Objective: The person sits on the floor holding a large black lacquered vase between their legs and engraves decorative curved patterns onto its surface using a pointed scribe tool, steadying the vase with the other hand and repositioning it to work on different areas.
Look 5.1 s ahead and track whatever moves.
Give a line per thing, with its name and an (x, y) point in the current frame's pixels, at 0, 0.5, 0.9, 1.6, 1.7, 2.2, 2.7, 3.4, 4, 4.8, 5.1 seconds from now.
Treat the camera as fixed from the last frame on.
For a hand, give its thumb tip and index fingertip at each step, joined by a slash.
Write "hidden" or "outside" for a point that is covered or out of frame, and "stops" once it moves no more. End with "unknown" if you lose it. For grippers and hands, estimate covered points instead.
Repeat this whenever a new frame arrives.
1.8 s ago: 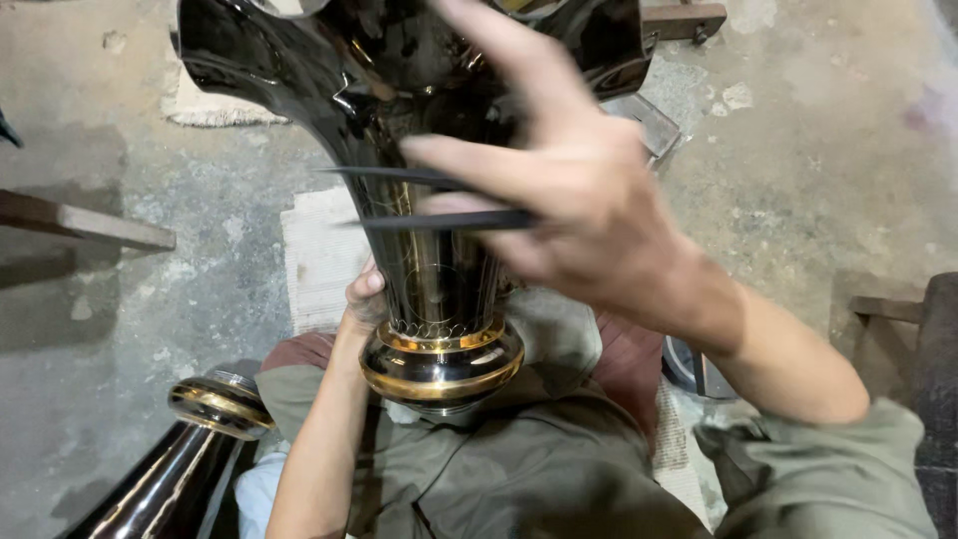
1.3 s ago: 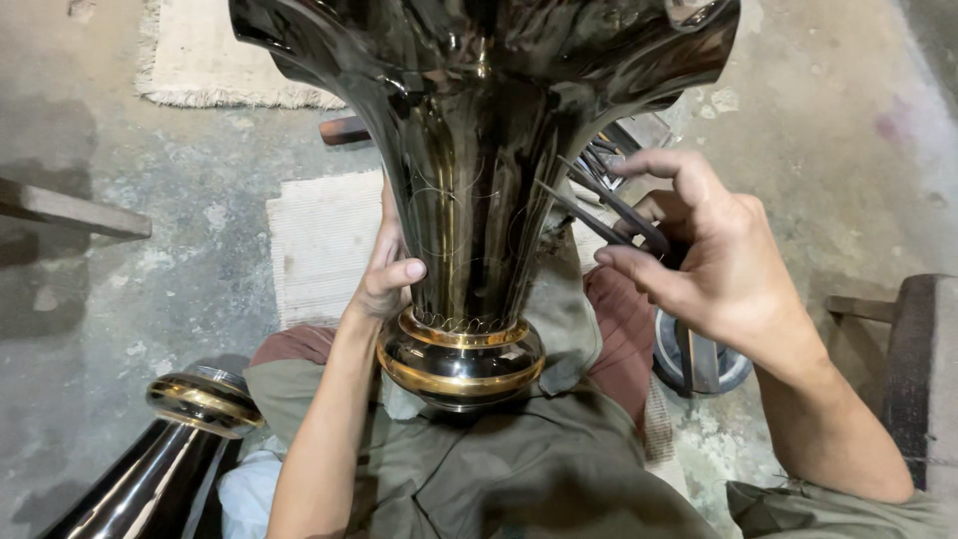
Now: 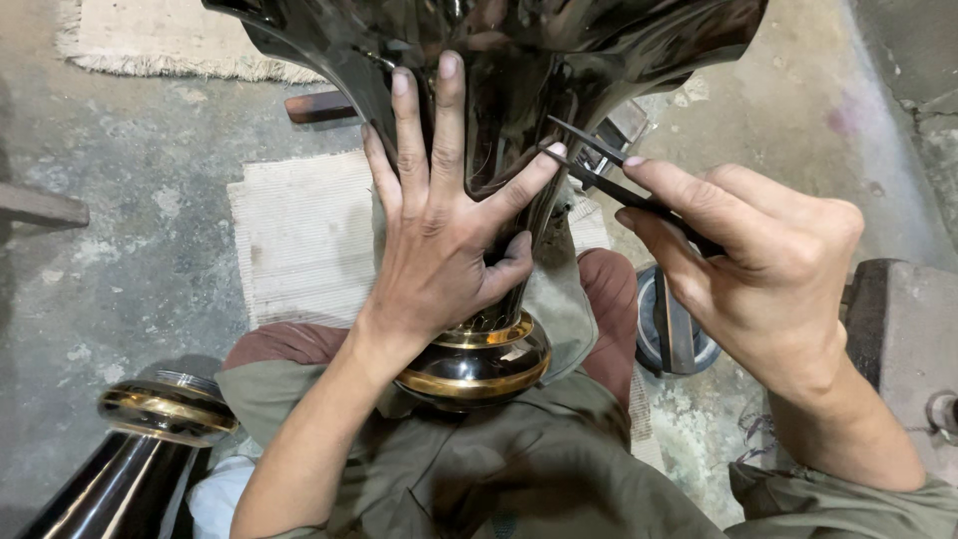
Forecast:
black lacquered vase with gold bands: (486, 157) (491, 159) (490, 157) (496, 150) (500, 150) (502, 149) (495, 154) (508, 149) (497, 152) (504, 156) (508, 155)
dark metal divider scribe: (636, 187) (636, 190) (636, 191) (591, 176) (595, 173) (633, 182) (622, 186) (613, 165) (621, 188) (594, 181) (596, 175)
left hand: (530, 238)/(562, 159) (532, 240)/(568, 163) (536, 237)/(573, 167) (535, 232)/(579, 157) (541, 240)/(582, 156) (541, 234)/(584, 159) (538, 228)/(576, 161) (548, 228)/(588, 157) (534, 232)/(578, 165) (541, 224)/(589, 155) (566, 215)/(589, 160)
right hand: (629, 211)/(641, 163) (636, 214)/(642, 168) (632, 212)/(640, 166) (629, 216)/(610, 168) (635, 196)/(612, 158) (634, 208)/(625, 155) (628, 211)/(618, 157) (643, 184)/(615, 150) (628, 219)/(615, 165) (632, 212)/(613, 175) (645, 189)/(609, 162)

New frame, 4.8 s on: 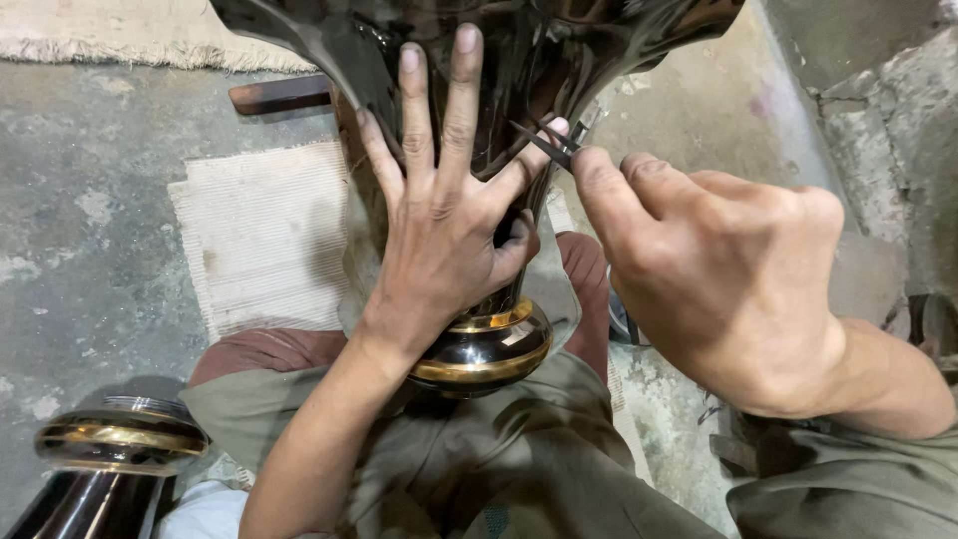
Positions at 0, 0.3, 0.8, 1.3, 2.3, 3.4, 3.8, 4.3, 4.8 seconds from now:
dark metal divider scribe: (576, 162) (580, 155) (612, 155) (607, 162) (584, 156) (602, 142) (592, 151) (613, 162) (601, 176)
left hand: (517, 209)/(564, 138) (541, 199)/(564, 143) (527, 213)/(577, 132) (523, 217)/(575, 138) (542, 197)/(569, 145) (538, 232)/(566, 161) (472, 238)/(425, 110) (454, 245)/(425, 127) (445, 272)/(452, 179)
right hand: (615, 190)/(595, 155) (628, 167)/(591, 142) (629, 171)/(614, 148) (623, 189)/(615, 154) (638, 175)/(582, 138) (681, 191)/(617, 115) (658, 208)/(595, 123) (685, 180)/(586, 155) (609, 212)/(627, 146)

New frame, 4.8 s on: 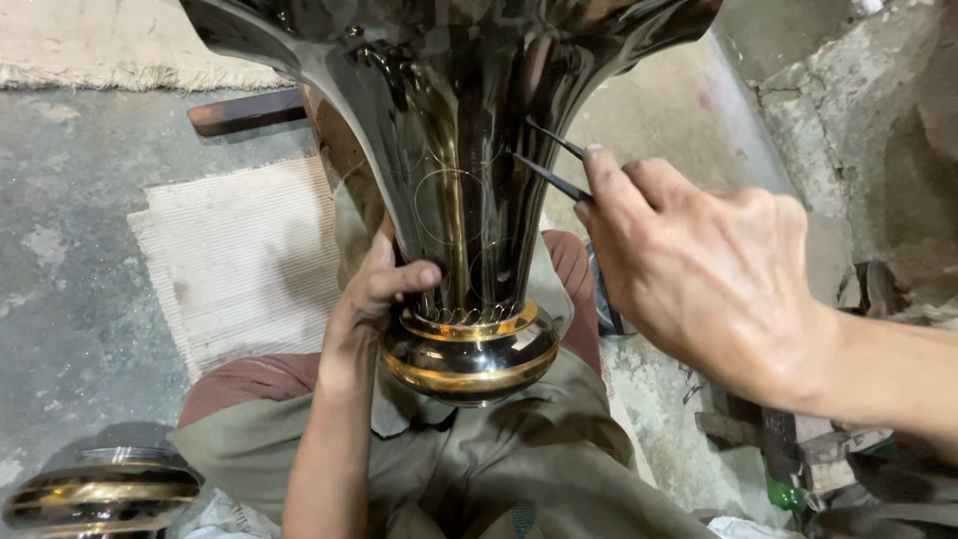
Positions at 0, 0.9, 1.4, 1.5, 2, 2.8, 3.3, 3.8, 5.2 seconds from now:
black lacquered vase with gold bands: (458, 147) (434, 169) (412, 172) (408, 170) (395, 167) (390, 171) (359, 163) (326, 175) (468, 144)
dark metal divider scribe: (584, 175) (608, 166) (571, 143) (564, 140) (578, 172) (378, 12) (453, 123) (591, 173) (617, 149)
left hand: (435, 281)/(429, 187) (414, 322)/(420, 232) (390, 319)/(399, 221) (380, 317)/(389, 225) (372, 294)/(363, 202) (351, 280)/(351, 203) (333, 273)/(383, 236) (296, 288)/(335, 239) (533, 219)/(548, 136)
right hand: (596, 209)/(605, 145) (639, 193)/(584, 153) (630, 177)/(575, 150) (646, 161)/(561, 147) (602, 217)/(556, 119) outside (447, 120)/(425, 32) (572, 197)/(571, 144) (633, 187)/(619, 121)

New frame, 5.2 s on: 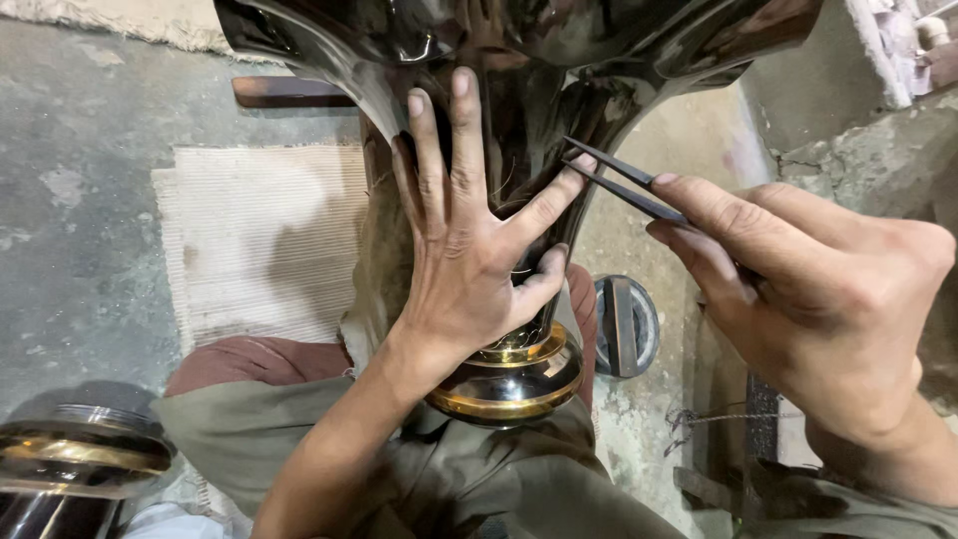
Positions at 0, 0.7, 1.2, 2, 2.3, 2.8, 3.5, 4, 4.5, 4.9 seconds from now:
black lacquered vase with gold bands: (506, 165) (510, 164) (514, 163) (520, 157) (525, 155) (530, 153) (530, 156) (536, 151) (532, 148) (532, 140)
dark metal divider scribe: (659, 199) (659, 200) (659, 199) (634, 194) (615, 178) (649, 180) (652, 190) (632, 189) (626, 182) (626, 196)
left hand: (555, 249)/(587, 172) (563, 257)/(593, 176) (567, 255)/(594, 181) (567, 235)/(606, 157) (575, 231)/(604, 164) (569, 239)/(608, 166) (578, 240)/(609, 164) (571, 230)/(617, 144) (575, 233)/(594, 178) (483, 202)/(415, 122)
right hand: (667, 238)/(668, 173) (666, 233)/(662, 179) (673, 234)/(664, 180) (688, 244)/(622, 188) (669, 248)/(599, 174) (666, 219)/(649, 178) (668, 224)/(663, 172) (690, 223)/(641, 162) (671, 225)/(609, 154) (646, 231)/(611, 167)

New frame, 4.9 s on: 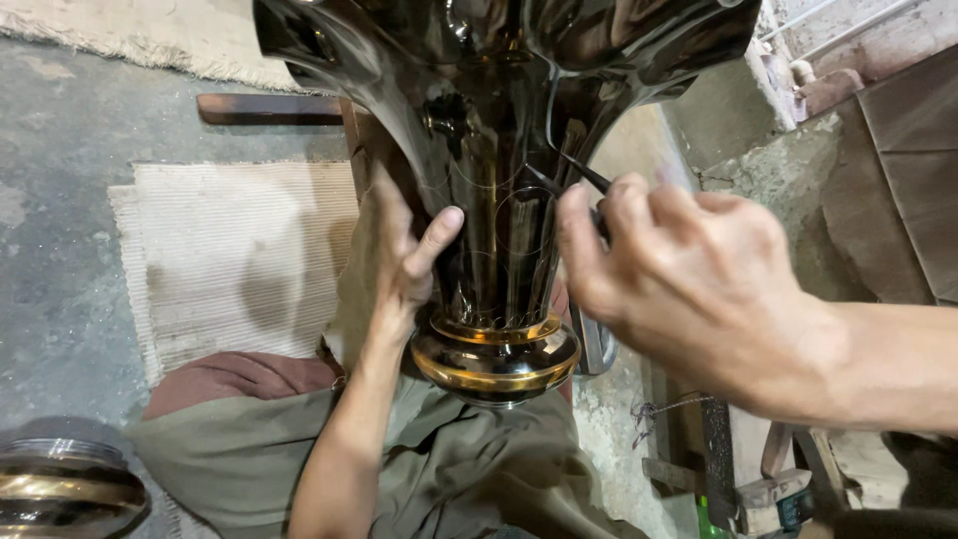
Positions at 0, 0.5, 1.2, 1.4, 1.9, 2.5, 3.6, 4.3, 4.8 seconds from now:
black lacquered vase with gold bands: (500, 153) (500, 160) (492, 163) (492, 161) (471, 177) (441, 186) (405, 175) (384, 184) (372, 193)
dark metal divider scribe: (596, 195) (592, 174) (620, 196) (610, 195) (603, 200) (561, 171) hidden (549, 254) (562, 232)
left hand: (460, 210)/(385, 139) (449, 218)/(501, 209) (451, 254)/(478, 206) (447, 252)/(475, 205) (431, 291)/(448, 237) (394, 296)/(431, 248) (362, 270)/(358, 183) (418, 276)/(440, 214) (420, 276)/(335, 146)
right hand: (614, 225)/(581, 170) (620, 193)/(581, 158) (669, 247)/(604, 235) (671, 220)/(624, 165) (662, 231)/(606, 173) (594, 226)/(552, 169) (559, 226)/(519, 179) (550, 259)/(541, 255) (538, 234)/(559, 197)

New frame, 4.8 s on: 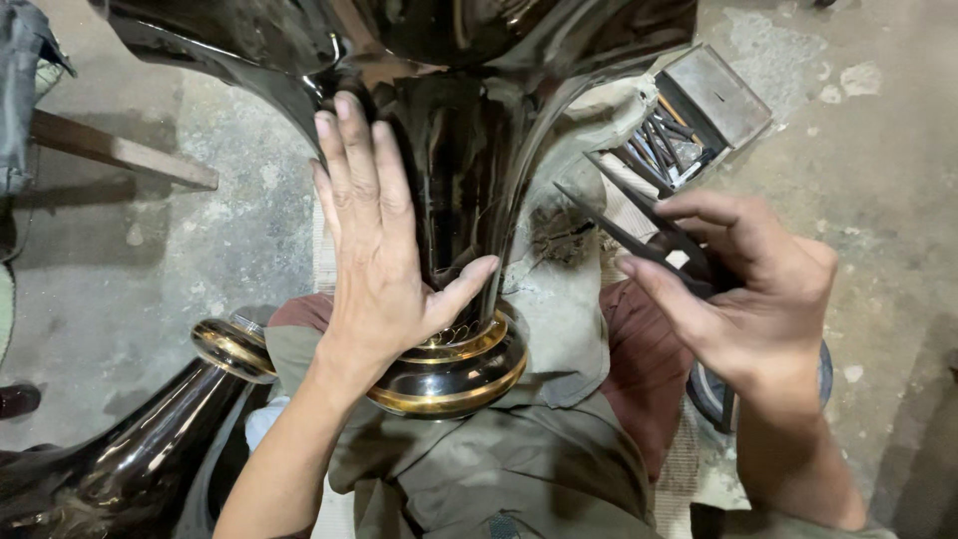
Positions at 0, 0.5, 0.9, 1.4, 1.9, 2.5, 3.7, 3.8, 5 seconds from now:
black lacquered vase with gold bands: (434, 177) (444, 176) (444, 176) (447, 172) (468, 161) (465, 162) (486, 152) (487, 150) (460, 161)
dark metal divider scribe: (659, 237) (605, 203) (599, 204) (601, 205) (569, 186) (607, 198) (601, 183) (605, 187) (551, 205)
left hand: (494, 261)/(386, 135) (502, 258)/(522, 180) (503, 260)/(524, 177) (508, 257)/(529, 175) (526, 249)/(554, 158) (526, 245)/(559, 163) (543, 243)/(573, 154) (544, 246)/(571, 159) (523, 250)/(548, 161)
right hand: (627, 234)/(656, 188) (597, 218)/(606, 168) (598, 224)/(604, 179) (601, 222)/(604, 183) (600, 204)/(581, 185) (607, 220)/(601, 173) (623, 193)/(606, 182) (613, 203)/(609, 170) (599, 240)/(549, 189)

